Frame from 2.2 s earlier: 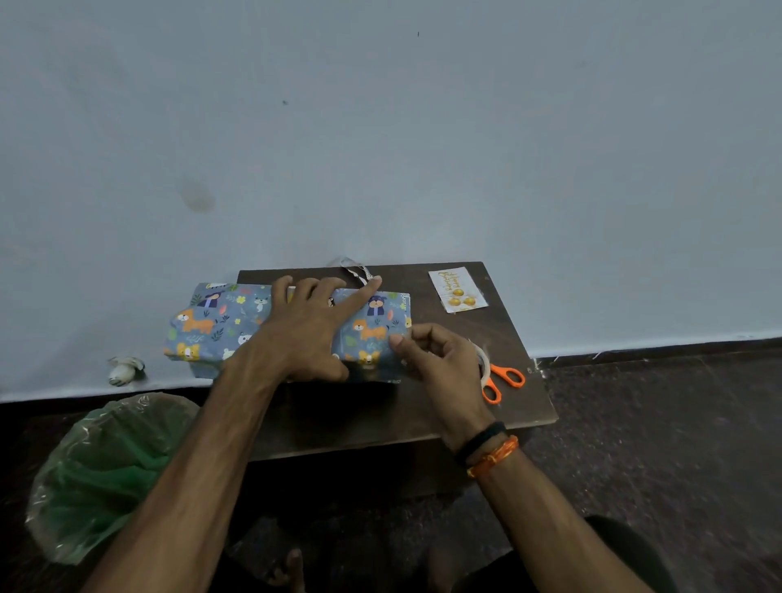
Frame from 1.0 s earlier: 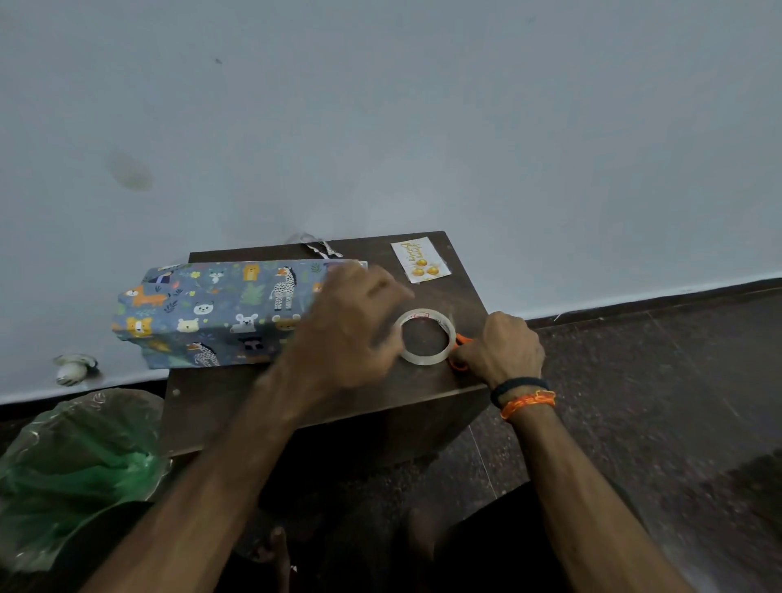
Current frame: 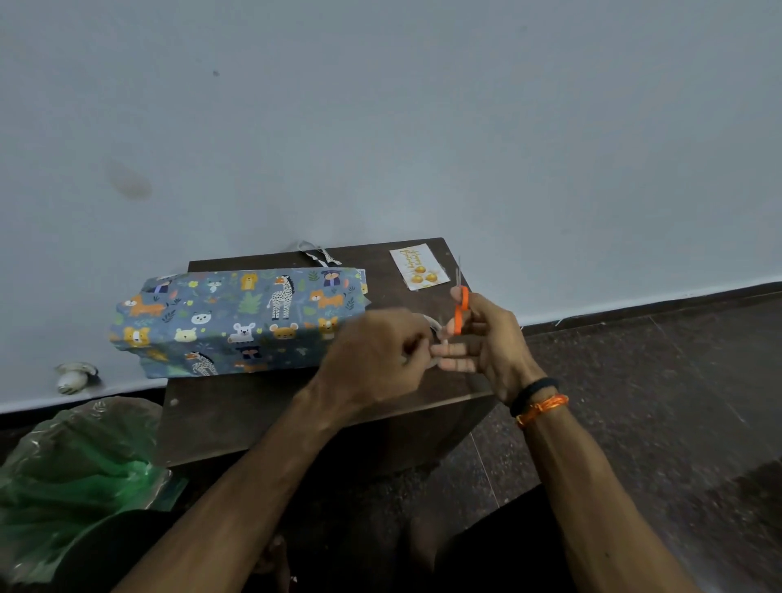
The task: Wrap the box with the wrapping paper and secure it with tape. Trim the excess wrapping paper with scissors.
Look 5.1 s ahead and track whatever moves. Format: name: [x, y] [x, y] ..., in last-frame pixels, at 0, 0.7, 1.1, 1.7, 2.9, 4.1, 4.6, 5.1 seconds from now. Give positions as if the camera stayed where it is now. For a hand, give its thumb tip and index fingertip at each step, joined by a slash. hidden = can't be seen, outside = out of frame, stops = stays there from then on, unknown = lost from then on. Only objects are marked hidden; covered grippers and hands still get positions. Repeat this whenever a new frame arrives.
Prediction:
box wrapped in blue animal-print paper: [241, 322] [238, 325] [237, 325] [240, 324] [246, 336] [246, 346] stops
orange-handled scissors: [461, 300] [391, 354] [364, 336] [393, 289] [377, 302] [377, 323] stops
left hand: [428, 339]/[427, 341] [348, 342]/[330, 261] [329, 295]/[339, 258] [329, 305]/[334, 268] [355, 293]/[368, 295] [347, 298]/[351, 289] [348, 302]/[357, 288] [348, 313]/[359, 288]
right hand: [455, 293]/[443, 314] [397, 356]/[386, 392] [367, 337]/[362, 369] [408, 299]/[374, 316] [379, 317]/[365, 323] [385, 337]/[373, 352] [384, 335]/[374, 348] [386, 333]/[380, 352]

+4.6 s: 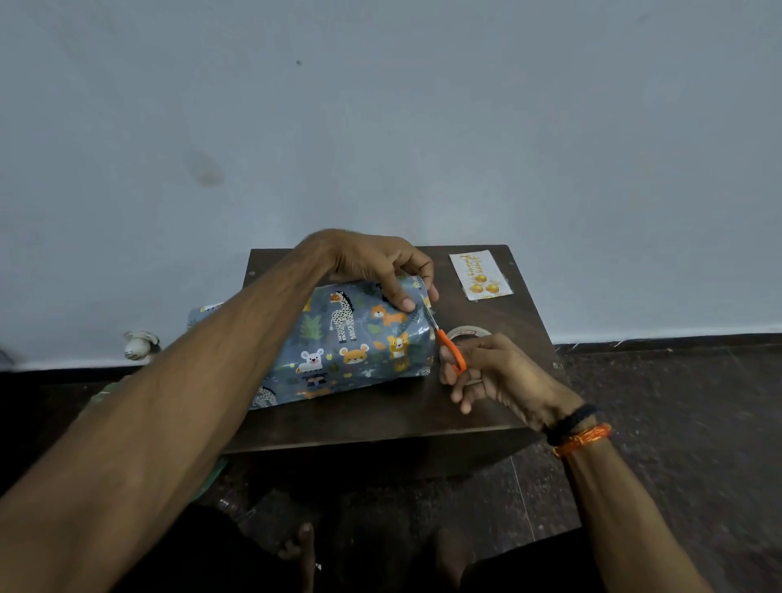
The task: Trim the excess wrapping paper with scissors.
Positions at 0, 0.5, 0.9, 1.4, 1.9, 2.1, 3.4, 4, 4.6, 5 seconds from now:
left hand: [408, 311]/[419, 296] [407, 322]/[420, 296] [405, 323]/[416, 296] [409, 323]/[417, 291] [410, 320]/[419, 290] [407, 319]/[416, 289] [412, 326]/[418, 293] stops
right hand: [448, 354]/[436, 366] [448, 351]/[440, 371] [442, 349]/[436, 373] [436, 350]/[432, 367] [451, 357]/[444, 377] [450, 357]/[441, 378] [447, 367]/[444, 379] [443, 364]/[445, 383] [436, 358]/[437, 373] [435, 353]/[432, 370]

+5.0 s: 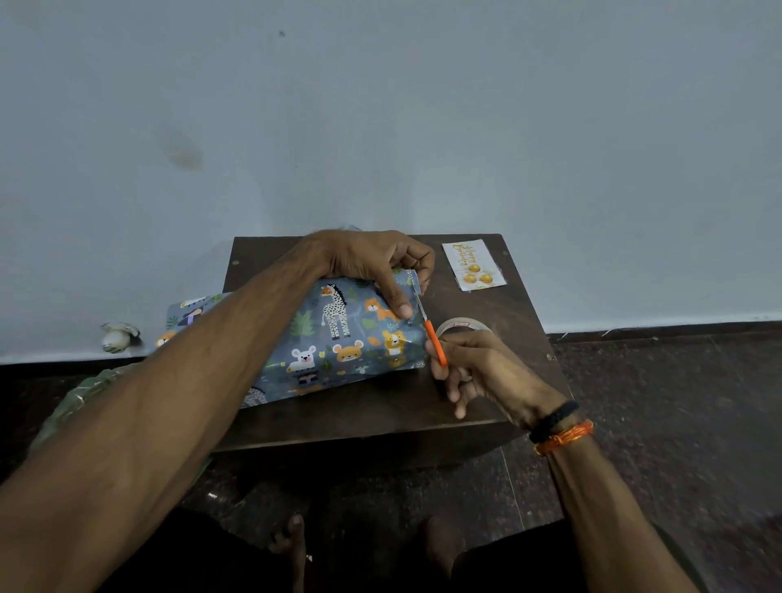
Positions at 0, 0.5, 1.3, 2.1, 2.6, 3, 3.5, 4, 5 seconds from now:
right hand: [428, 346]/[426, 364] [432, 345]/[434, 382] [430, 328]/[435, 375] [433, 320]/[436, 372] [435, 324]/[440, 376] [426, 324]/[435, 373] [413, 329]/[427, 373] [410, 333]/[418, 375] [411, 316]/[419, 361]

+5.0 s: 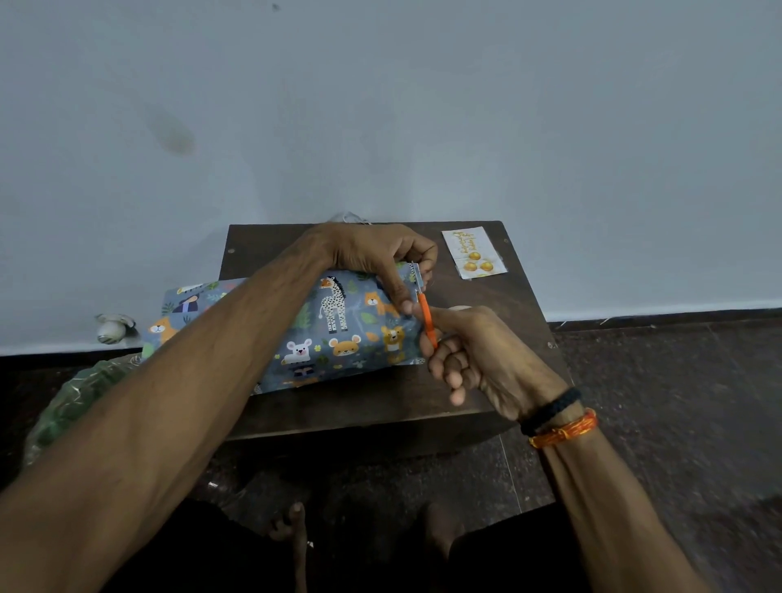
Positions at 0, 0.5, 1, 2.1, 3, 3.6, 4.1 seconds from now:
box wrapped in blue animal-print paper: [291, 329] [290, 328] [286, 334] [274, 358] [295, 349] [295, 294] [298, 301]
orange-handled scissors: [423, 303] [423, 303] [425, 306] [430, 306] [397, 354] [444, 367] [435, 372]
left hand: [408, 315]/[419, 280] [412, 314]/[432, 282] [368, 304]/[378, 299] [327, 318]/[357, 298] [364, 335]/[385, 320] [348, 330]/[385, 221] [410, 297]/[423, 259]
right hand: [412, 303]/[421, 349] [413, 306]/[422, 347] [416, 314]/[426, 354] [417, 326]/[416, 336] [379, 377]/[364, 386] [432, 382]/[412, 398] [431, 388]/[417, 414]

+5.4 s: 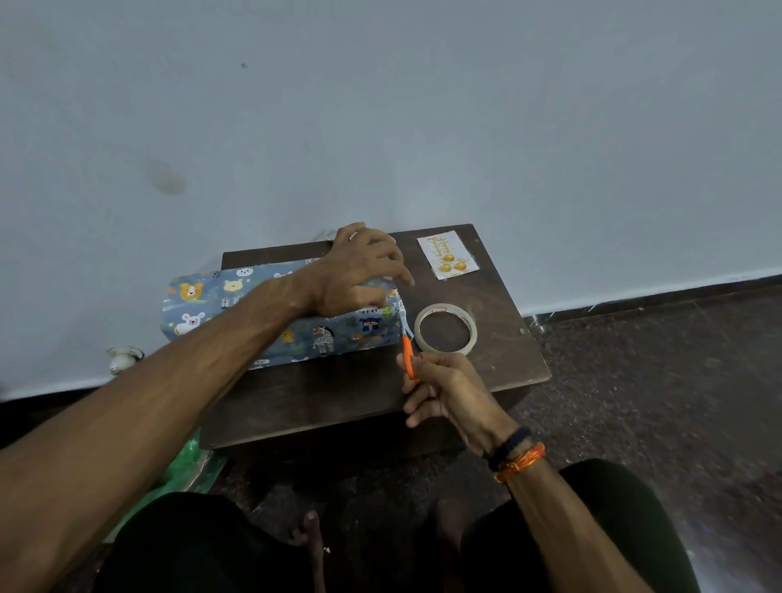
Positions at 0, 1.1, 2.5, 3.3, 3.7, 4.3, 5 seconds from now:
orange-handled scissors: [407, 342] [408, 342] [404, 333] [404, 332] [403, 324] [401, 321] [421, 308]
thin strip of wrapping paper: [404, 314] [404, 314] [404, 314] [404, 314] [404, 314] [404, 314] [425, 298]
left hand: [385, 296]/[407, 286] [381, 298]/[392, 278] [381, 299]/[390, 279] stops
right hand: [401, 360]/[393, 371] [403, 365]/[398, 372] [394, 350]/[395, 364] [392, 348]/[395, 364] [391, 341]/[392, 354] [392, 336]/[390, 351] [412, 322]/[409, 338]

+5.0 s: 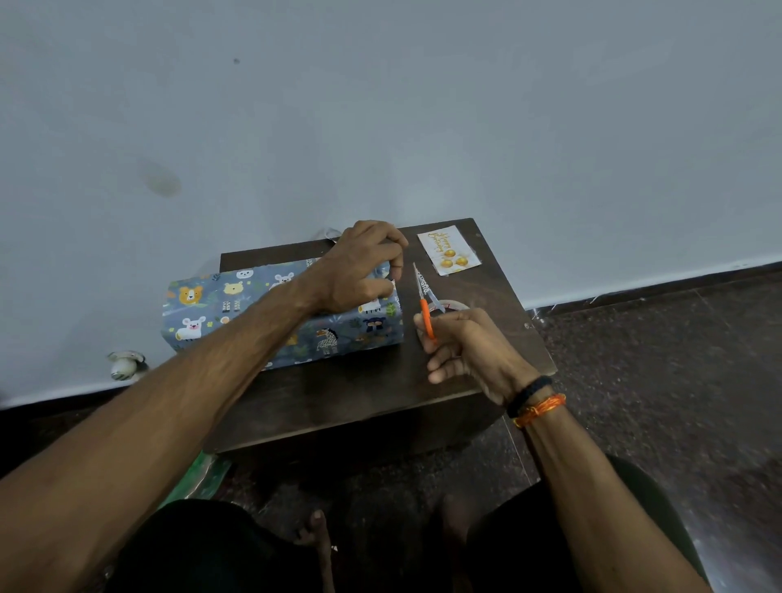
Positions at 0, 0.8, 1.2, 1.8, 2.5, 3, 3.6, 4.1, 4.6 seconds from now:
box wrapped in blue animal-print paper: [285, 314] [284, 314] [284, 313] [284, 313] [284, 313] [284, 313] [284, 313] [289, 315] [354, 218]
orange-handled scissors: [424, 306] [437, 268] [452, 260] [483, 290] [502, 325] [509, 324] [515, 336] [515, 336] hidden
thin strip of wrapping paper: [431, 297] [418, 274] [429, 262] [433, 271] [474, 267] [488, 266] [470, 261] [437, 273] hidden
left hand: [386, 287]/[390, 282] [397, 278]/[401, 275] [432, 277]/[429, 236] [414, 273]/[421, 263] [450, 266]/[457, 261] [466, 273]/[470, 261] [459, 259]/[456, 248] [371, 332]/[399, 245] [374, 250]/[382, 85]
right hand: [416, 320]/[413, 336] [455, 258]/[418, 300] [465, 252]/[434, 297] [461, 289]/[449, 307] [489, 340]/[513, 336] [513, 315]/[517, 320] [465, 275]/[463, 274] [450, 275]/[437, 261] [400, 289]/[388, 237]

